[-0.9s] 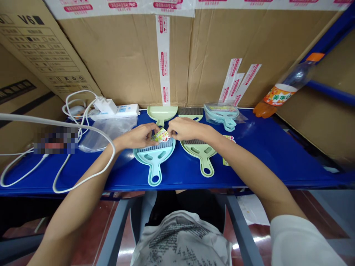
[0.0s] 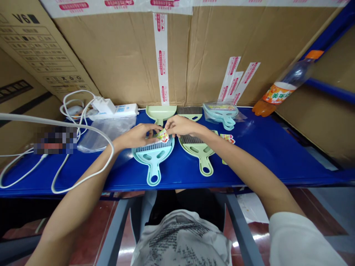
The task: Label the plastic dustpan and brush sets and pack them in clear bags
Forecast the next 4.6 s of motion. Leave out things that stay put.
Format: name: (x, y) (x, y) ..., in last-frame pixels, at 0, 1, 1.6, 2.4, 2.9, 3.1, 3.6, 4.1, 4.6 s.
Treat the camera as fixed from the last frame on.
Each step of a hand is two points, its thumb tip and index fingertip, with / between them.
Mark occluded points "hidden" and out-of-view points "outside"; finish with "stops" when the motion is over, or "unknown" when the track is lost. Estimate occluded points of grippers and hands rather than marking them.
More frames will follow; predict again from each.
yellow-green paper label: (161, 137) (159, 139) (157, 139) (157, 139) (154, 139) stops
yellow-green paper label: (227, 140) (227, 140) (227, 140) (227, 140) (227, 140) (227, 140) (228, 150) (227, 148) (232, 143)
left hand: (160, 140)/(164, 131) (161, 135)/(161, 133) (164, 133)/(163, 134) (155, 136)/(154, 135) (150, 130)/(151, 131) (147, 123)/(149, 125) (158, 128)/(159, 130) stops
right hand: (167, 134)/(166, 132) (173, 139)/(167, 138) (170, 139)/(167, 136) (168, 143)/(166, 131) (171, 127)/(170, 125) (187, 115)/(185, 115) (226, 146)/(224, 137) (233, 132)/(232, 134) (243, 130)/(240, 131)

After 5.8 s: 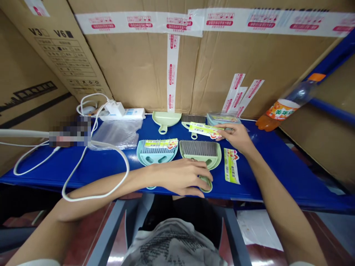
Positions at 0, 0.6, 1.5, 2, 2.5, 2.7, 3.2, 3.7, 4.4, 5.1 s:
yellow-green paper label: (206, 131) (207, 131) (203, 139) (202, 139) (212, 134) (222, 126) (218, 128) (216, 130) (210, 136) (206, 144)
left hand: (204, 198)/(207, 195) (191, 145)/(197, 144) (191, 138)/(199, 140) (188, 134)/(195, 136) (202, 127)/(198, 139) (206, 132)/(202, 142) (205, 146)/(203, 142) (208, 138)/(198, 146) (209, 134)/(203, 145) (214, 135)/(202, 147)
right hand: (213, 131)/(213, 128) (215, 132)/(214, 129) (210, 137)/(208, 135) (211, 139)/(208, 136) (221, 133)/(219, 129) (231, 127)/(232, 123) (229, 128)/(226, 124) (228, 128)/(222, 125) (217, 134)/(211, 132) (210, 142)/(207, 141)

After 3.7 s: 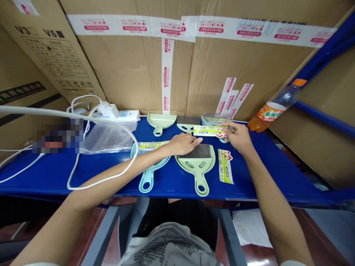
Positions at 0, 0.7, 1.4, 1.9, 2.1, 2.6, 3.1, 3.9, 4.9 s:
yellow-green paper label: (210, 132) (205, 138) (201, 146) (196, 146) (195, 147) (194, 147) (196, 146) (194, 152) (193, 151)
left hand: (202, 139)/(194, 147) (204, 135)/(198, 146) (208, 136)/(197, 149) (187, 143)/(187, 141) (184, 144)/(185, 142) (182, 145)/(184, 143) (181, 141)/(190, 141) (150, 109)/(151, 112) (159, 138)/(160, 133)
right hand: (222, 130)/(216, 127) (212, 136)/(206, 133) (204, 143)/(202, 142) (206, 144)/(198, 142) (204, 145)/(199, 141) (200, 147)/(197, 143) (204, 139)/(203, 140) (197, 136)/(194, 135) (195, 151)/(194, 145)

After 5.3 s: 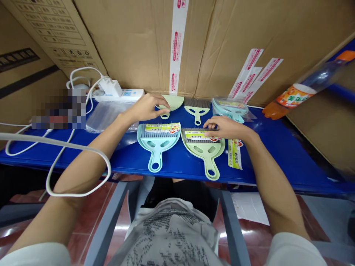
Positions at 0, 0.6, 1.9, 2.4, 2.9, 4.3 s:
yellow-green paper label: (202, 134) (204, 135) (212, 138) (219, 108) (210, 110) (209, 111)
green dustpan and brush set: (204, 146) (204, 146) (208, 145) (211, 115) (199, 111) (198, 110)
left hand: (170, 111)/(170, 110) (189, 131)/(188, 134) (209, 172)/(196, 178) (200, 133)/(190, 138) (176, 119)/(173, 120) (173, 115)/(173, 116)
right hand: (204, 135)/(204, 130) (208, 132)/(207, 130) (211, 120)/(214, 132) (238, 91)/(219, 95) (213, 113)/(210, 104) (210, 115)/(207, 100)

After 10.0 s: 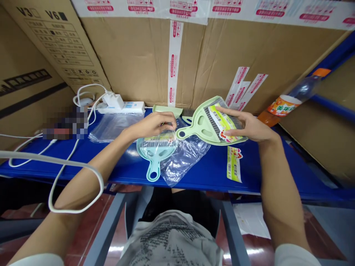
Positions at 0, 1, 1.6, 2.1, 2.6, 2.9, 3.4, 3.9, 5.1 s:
yellow-green paper label: (223, 123) (219, 133) (214, 112) (210, 113) (208, 116) (208, 117) (205, 119) (204, 122) (207, 121)
green dustpan and brush set: (212, 124) (207, 137) (200, 109) (199, 109) (198, 113) (198, 113) (194, 115) (193, 120) (196, 121)
clear plastic bag: (182, 155) (187, 159) (177, 105) (179, 107) (181, 111) (182, 111) (183, 113) (187, 121) (193, 123)
left hand: (175, 127)/(174, 132) (189, 125)/(189, 128) (153, 89)/(153, 87) (171, 119)/(172, 105) (174, 127)/(174, 104) (170, 108)/(172, 108) (170, 110)/(169, 112) (166, 115)/(165, 113) (170, 115)/(169, 118)
right hand: (224, 135)/(217, 108) (221, 147)/(207, 117) (207, 124)/(213, 94) (202, 122)/(212, 95) (201, 125)/(209, 99) (201, 128)/(209, 98) (199, 130)/(205, 100) (198, 127)/(201, 106) (215, 115)/(212, 114)

